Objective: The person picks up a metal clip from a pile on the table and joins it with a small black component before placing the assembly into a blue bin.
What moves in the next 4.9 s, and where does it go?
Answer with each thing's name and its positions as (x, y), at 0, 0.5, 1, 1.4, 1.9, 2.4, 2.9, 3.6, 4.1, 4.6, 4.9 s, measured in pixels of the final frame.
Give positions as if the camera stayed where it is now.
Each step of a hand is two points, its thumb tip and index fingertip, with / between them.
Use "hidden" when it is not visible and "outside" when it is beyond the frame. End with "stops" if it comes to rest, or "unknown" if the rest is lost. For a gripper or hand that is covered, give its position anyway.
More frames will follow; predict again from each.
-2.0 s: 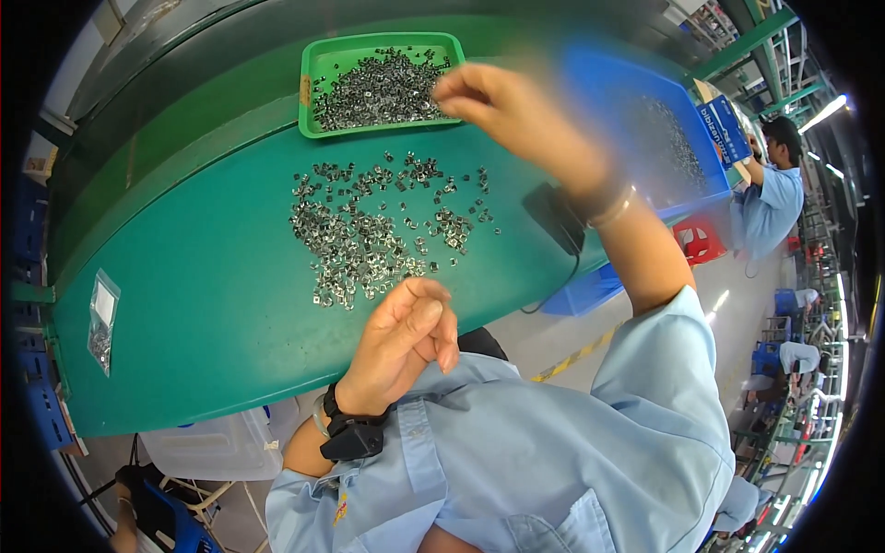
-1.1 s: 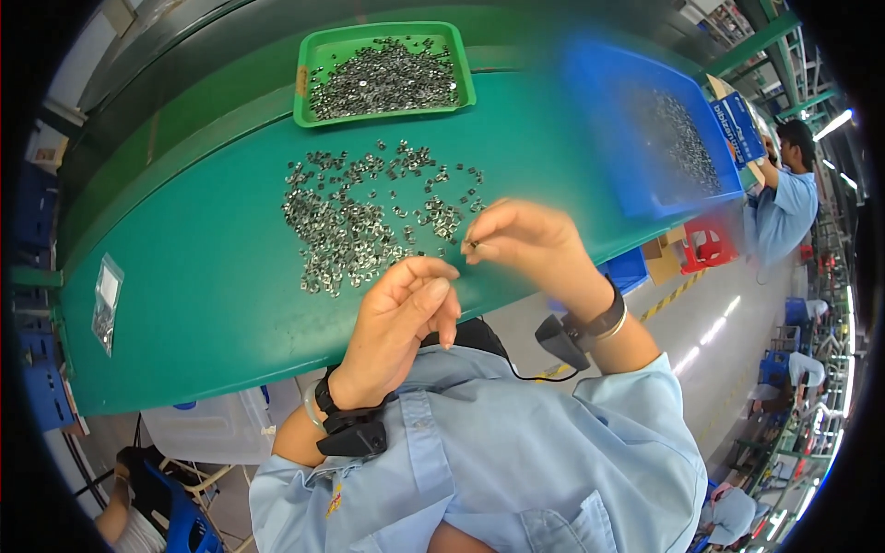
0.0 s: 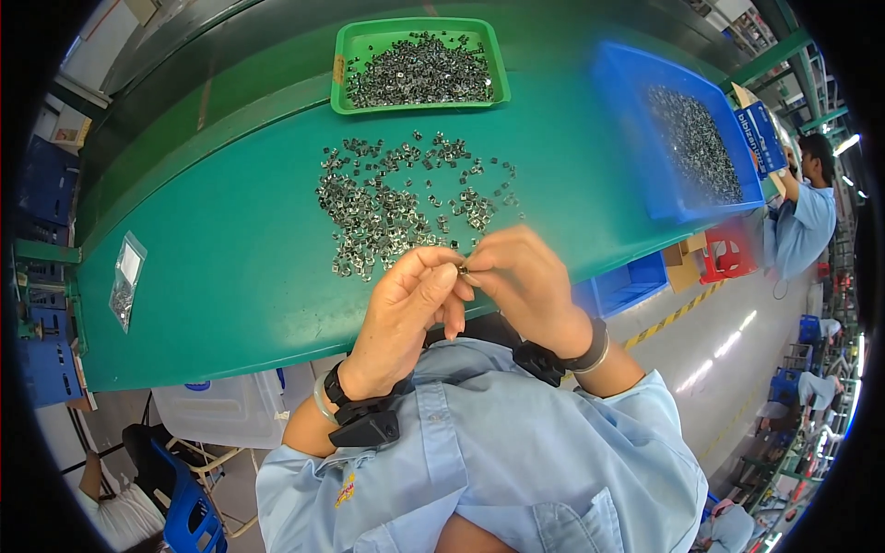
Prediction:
small dark metal clip: (462, 268) (467, 268) (475, 282) (481, 290) (479, 287) (476, 279) hidden hidden hidden hidden hidden
small dark metal clip: hidden hidden hidden hidden hidden hidden hidden (518, 178) (458, 261) stops
left hand: (449, 271)/(458, 265) (455, 270)/(465, 269) (459, 280)/(466, 284) (462, 281)/(472, 287) (462, 278)/(468, 288) (454, 275)/(467, 284) (431, 267)/(447, 257) (445, 273)/(461, 266) (444, 261)/(467, 269) (434, 260)/(459, 271) (440, 263)/(457, 267)
right hand: (471, 277)/(475, 260) (477, 278)/(480, 264) (479, 292)/(486, 279) (485, 297)/(495, 286) (480, 293)/(489, 287) (478, 287)/(486, 281) (478, 66)/(475, 57) (530, 188)/(530, 176) (475, 275)/(474, 259) stops

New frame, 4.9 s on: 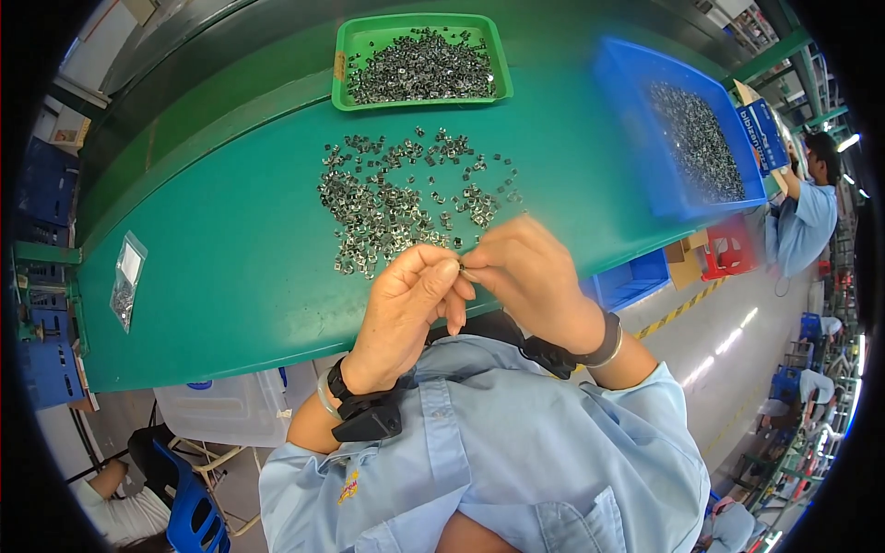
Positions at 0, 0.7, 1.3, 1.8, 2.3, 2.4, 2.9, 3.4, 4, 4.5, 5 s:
small dark metal clip: (460, 263) (478, 274) (481, 288) (481, 280) hidden hidden hidden hidden hidden hidden hidden
small dark metal clip: (525, 212) (525, 212) (525, 212) (525, 212) (525, 212) (525, 212) (523, 217) (485, 277) (492, 288) stops
left hand: (444, 261)/(460, 265) (464, 273)/(469, 277) (467, 277)/(473, 282) (456, 269)/(472, 278) (434, 259)/(453, 257) (428, 266)/(448, 261) (445, 273)/(464, 268) (470, 273)/(478, 277) (478, 281)/(480, 285) stops
right hand: (472, 274)/(476, 260) (484, 286)/(488, 273) (486, 291)/(492, 286) (484, 286)/(492, 280) (486, 53)/(484, 49) (507, 95)/(506, 88) (533, 229)/(536, 214) (498, 284)/(500, 271) (494, 297)/(500, 285) stops

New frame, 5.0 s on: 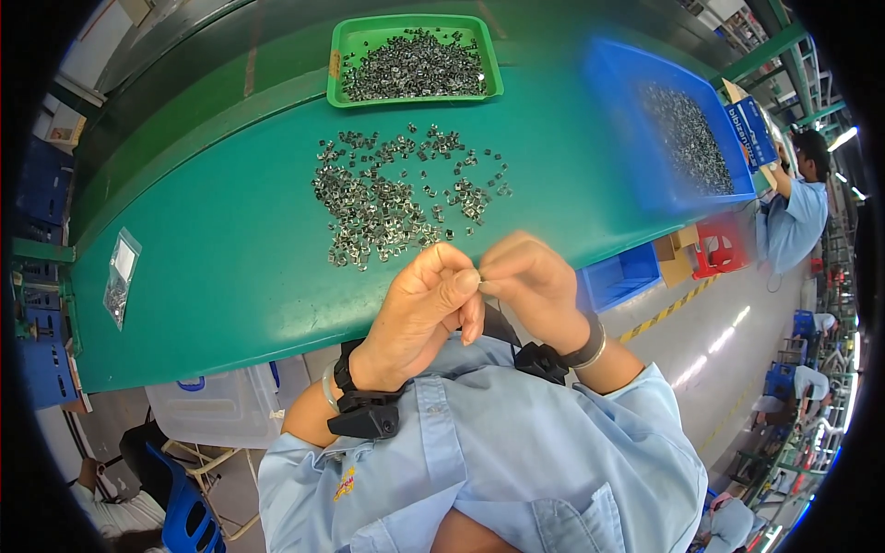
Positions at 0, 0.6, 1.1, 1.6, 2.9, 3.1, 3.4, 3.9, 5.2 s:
small dark metal clip: hidden hidden (488, 155) (491, 153) (450, 254) (451, 255) (454, 256) (452, 260) (464, 271)
left hand: (464, 268)/(468, 279) (440, 250)/(457, 244) (446, 263)/(458, 256) (447, 252)/(460, 249) (434, 255)/(457, 253) (434, 255)/(456, 253) (436, 255)/(457, 261) (436, 253)/(461, 263) (444, 265)/(455, 272)
right hand: (480, 285)/(489, 278) (479, 96)/(477, 93) (512, 154)/(512, 146) (504, 157)/(505, 149) (464, 259)/(463, 244) (465, 261)/(465, 247) (468, 264)/(469, 250) (468, 266)/(472, 250) (472, 277)/(478, 265)

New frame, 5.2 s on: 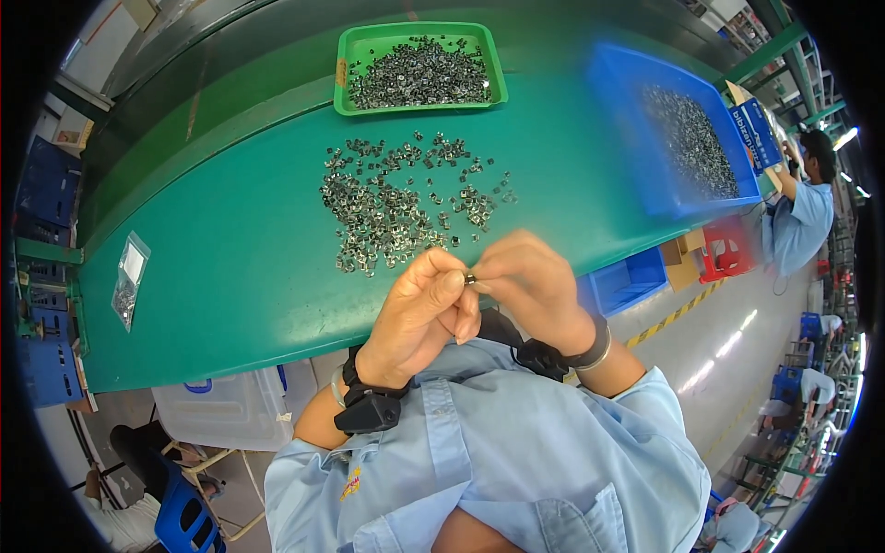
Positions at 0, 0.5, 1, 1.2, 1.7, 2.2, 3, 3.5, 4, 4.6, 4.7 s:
small dark metal clip: hidden hidden hidden hidden (511, 180) (478, 260) (484, 281) (483, 287) (485, 248) hidden hidden
left hand: (451, 272)/(461, 278) (452, 271)/(461, 279) (431, 266)/(450, 261) (439, 275)/(457, 270) (447, 264)/(465, 260) (463, 255)/(472, 260) (465, 273)/(472, 281) (466, 278)/(471, 285) (450, 263)/(467, 269) (451, 277)/(470, 269) (454, 279)/(472, 272)
right hand: (478, 283)/(484, 272) (475, 285)/(480, 274) (473, 71)/(473, 65) (520, 146)/(519, 140) (522, 189)/(521, 179) (495, 266)/(495, 254) (488, 289)/(495, 278) (484, 296)/(493, 286) (488, 250)/(495, 237) (527, 184)/(524, 175) (530, 203)/(527, 192)

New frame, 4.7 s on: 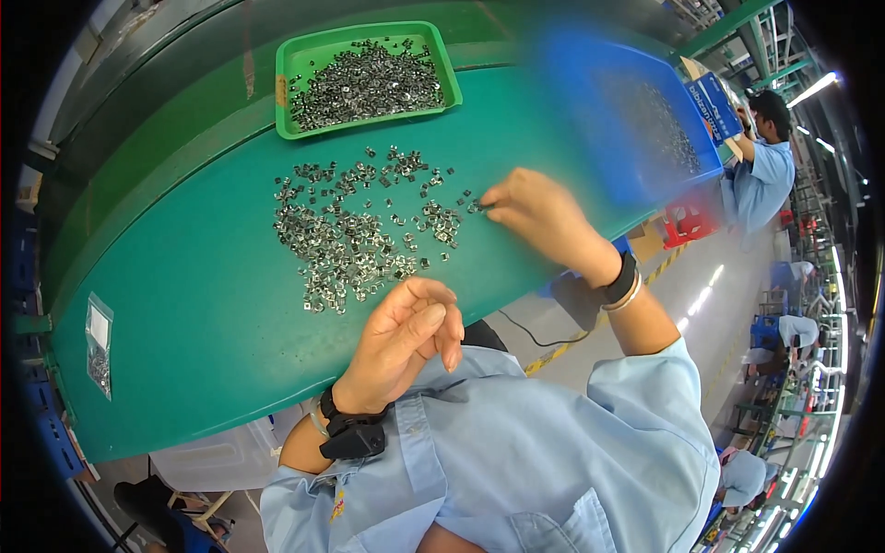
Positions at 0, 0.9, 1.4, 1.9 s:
small dark metal clip: (483, 207) (458, 282) (454, 288) (460, 315)
left hand: (432, 307)/(449, 296) (439, 291)/(457, 276) (443, 295)/(450, 291) (451, 312)/(450, 316)
right hand: (497, 211)/(493, 200) (462, 292)/(469, 275) (464, 294)/(470, 284) (471, 317)/(471, 308)

